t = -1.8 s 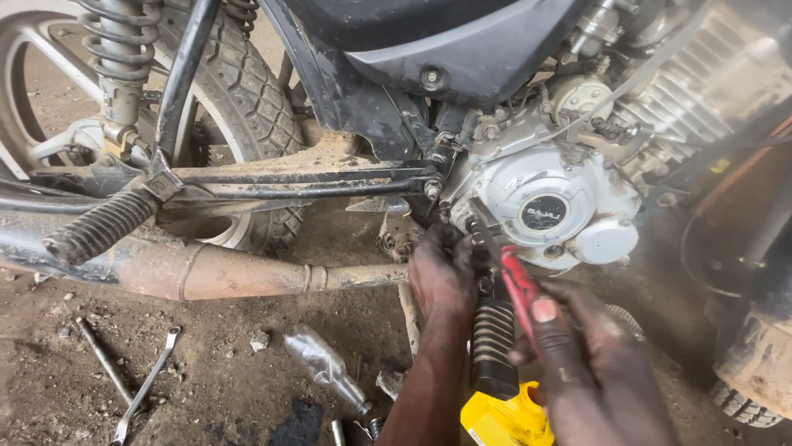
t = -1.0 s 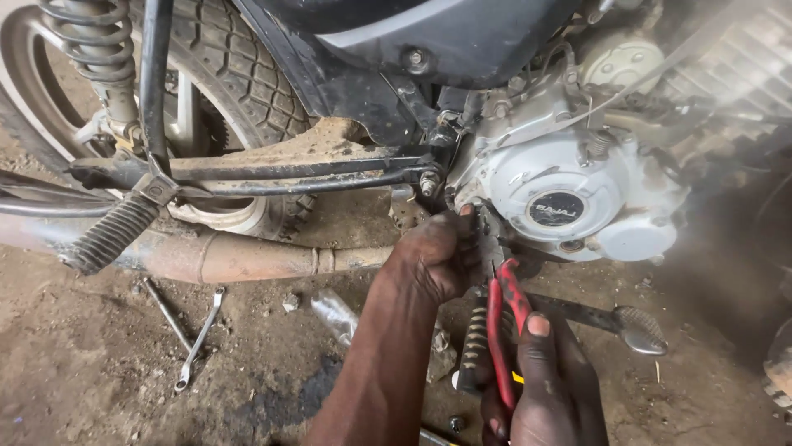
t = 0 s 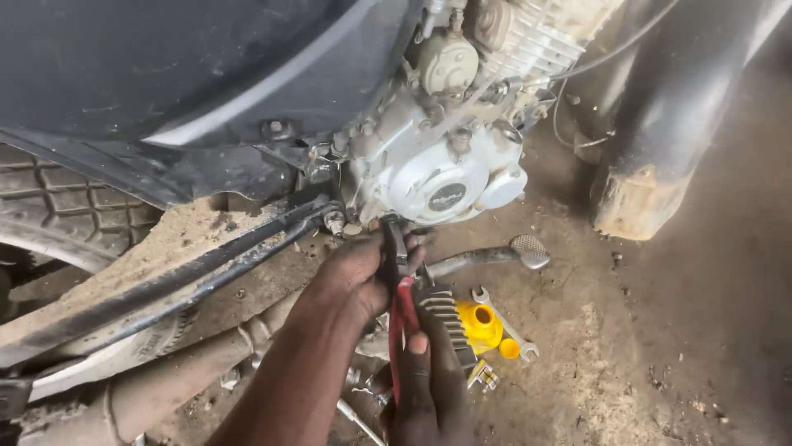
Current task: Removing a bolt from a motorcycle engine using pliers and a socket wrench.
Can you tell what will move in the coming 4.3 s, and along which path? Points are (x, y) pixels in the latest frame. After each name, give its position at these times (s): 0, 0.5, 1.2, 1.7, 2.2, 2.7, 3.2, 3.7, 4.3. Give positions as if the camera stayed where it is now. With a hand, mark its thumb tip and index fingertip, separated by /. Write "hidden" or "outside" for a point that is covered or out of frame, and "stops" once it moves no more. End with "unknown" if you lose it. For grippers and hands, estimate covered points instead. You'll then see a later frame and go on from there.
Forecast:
red-handled pliers: (402, 295) (388, 333) (383, 331) (360, 323) (362, 311) (388, 327) (427, 336) (442, 326) (434, 314)
left hand: (401, 223)/(410, 221) (382, 231)/(400, 222) (322, 214)/(398, 217) (318, 219)/(400, 215) (324, 220)/(396, 216) (339, 227)/(383, 219) (381, 240)/(397, 247) (367, 246)/(383, 249) (382, 246)/(387, 235)
right hand: (403, 327)/(381, 294) (413, 356)/(383, 330) (400, 358)/(389, 309) (377, 350)/(375, 302) (376, 341)/(370, 301) (414, 361)/(397, 312) (453, 370)/(439, 321) (466, 358)/(443, 316) (455, 358)/(444, 304)

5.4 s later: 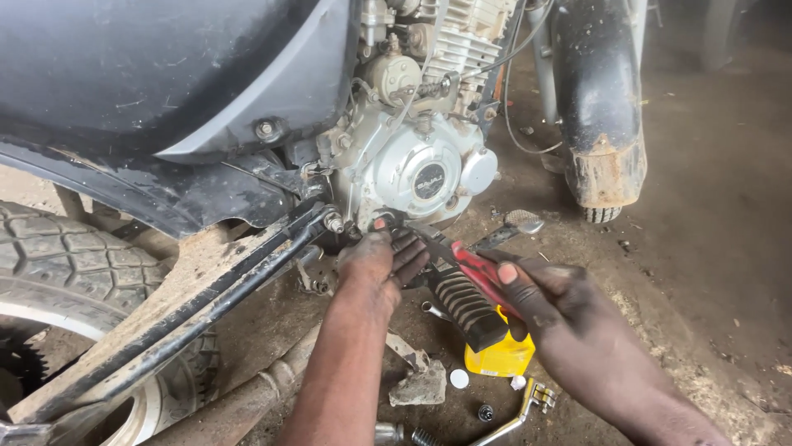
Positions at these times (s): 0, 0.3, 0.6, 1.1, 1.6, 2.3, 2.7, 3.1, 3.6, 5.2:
red-handled pliers: (470, 263) (461, 254) (468, 257) (451, 248) (466, 252) (454, 255) (427, 250) (403, 243) (377, 260) hidden
left hand: (389, 234)/(402, 229) (391, 234)/(399, 228) (393, 233)/(405, 227) (396, 233)/(407, 226) (388, 233)/(399, 229) (388, 235)/(399, 232) (403, 242)/(415, 230) (393, 237)/(402, 229) (384, 239)/(399, 227) (399, 254)/(410, 276)
right hand: (491, 265)/(464, 268) (483, 256)/(465, 266) (498, 256)/(471, 274) (476, 252)/(464, 277) (484, 249)/(474, 262) (477, 259)/(462, 280) (443, 262)/(459, 267) (424, 258)/(430, 274) (405, 253)/(418, 292) unknown

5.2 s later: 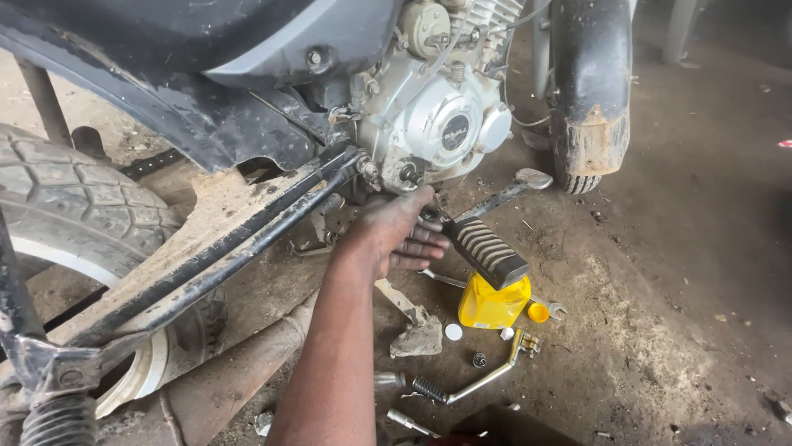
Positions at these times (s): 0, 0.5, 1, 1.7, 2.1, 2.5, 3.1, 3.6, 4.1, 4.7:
crumpled silver foil: hidden hidden hidden (420, 175) (418, 175) (426, 169) (420, 160) (420, 176) (426, 173) (420, 240)
left hand: (432, 199)/(438, 222) (423, 206)/(423, 234) (421, 188)/(428, 216) (400, 173)/(406, 195) (395, 191)/(387, 218) (406, 185)/(386, 203) (409, 170)/(400, 190) (420, 192)/(400, 198) (428, 201)/(426, 198) (395, 210)/(397, 225)

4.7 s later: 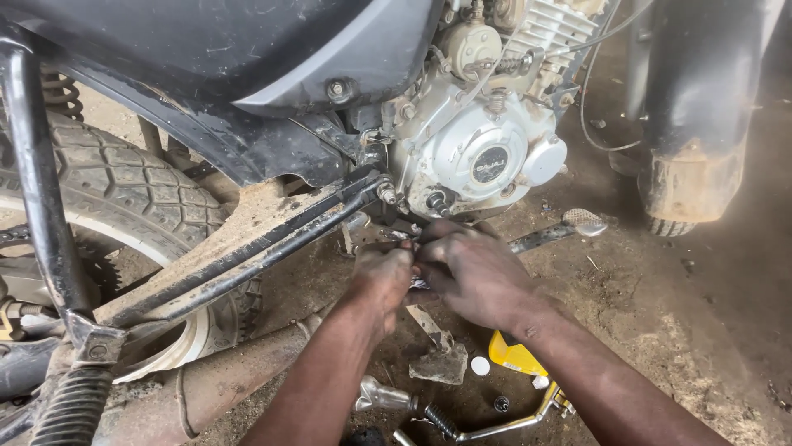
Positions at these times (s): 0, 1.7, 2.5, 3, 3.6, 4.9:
chrome kick-start lever with rubber grip: (501, 429) hidden (521, 216) (563, 183) (554, 163) (523, 128)
crumpled silver foil: (418, 280) (391, 425) (391, 425) hidden hidden hidden
left hand: (408, 241)/(414, 255) (521, 417)/(514, 424) (395, 233)/(405, 254) (422, 221)/(435, 219) (443, 242)/(458, 237) (452, 235)/(452, 213)
right hand: (425, 272)/(420, 269) (446, 275)/(437, 269) (594, 125)/(564, 193) (635, 95)/(596, 159) (612, 78)/(578, 141) (490, 138)/(491, 147)

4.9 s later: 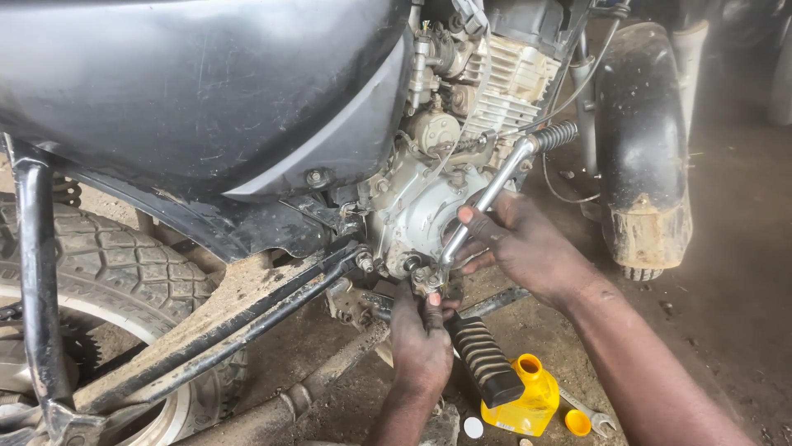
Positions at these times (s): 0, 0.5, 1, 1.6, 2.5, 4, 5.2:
chrome kick-start lever with rubber grip: (489, 198) (460, 181) (474, 194) (483, 196) (478, 193) (481, 195) (486, 193)
left hand: (433, 298)/(432, 275) (440, 305)/(442, 277) (438, 312)/(425, 273) (436, 307)/(420, 275) (406, 272)/(411, 282) (434, 264)/(424, 265) (433, 259)/(420, 258)
right hand: (455, 215)/(459, 221) (434, 215)/(439, 216) (441, 222)/(452, 219) (429, 276)/(438, 282) (431, 304)/(436, 284) (439, 301)/(442, 280) (439, 294)/(442, 274)

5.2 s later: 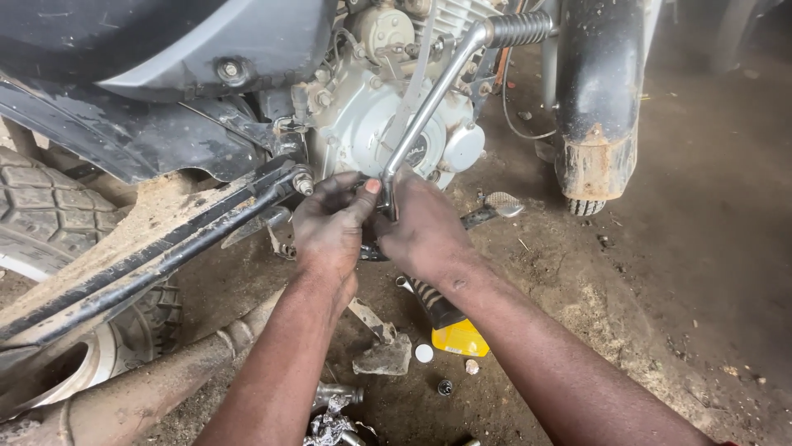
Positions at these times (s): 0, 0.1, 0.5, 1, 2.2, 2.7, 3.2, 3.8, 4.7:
chrome kick-start lever with rubber grip: (433, 102) (431, 95) (434, 99) (424, 98) (416, 100) stops
left hand: (374, 178)/(361, 179) (372, 181)/(368, 176) (376, 182)/(364, 179) (372, 182)/(367, 178) (342, 224)/(362, 228) (355, 197)/(378, 231) (353, 187)/(356, 211) (352, 191)/(366, 217) (351, 187)/(360, 207)
right hand: (380, 215)/(384, 197) (379, 216)/(384, 194) (381, 215)/(385, 201) (376, 213)/(378, 193) (372, 226)/(388, 189) (376, 221)/(386, 201) (369, 223)/(388, 210) (367, 217)/(389, 214) (367, 222)/(385, 201)

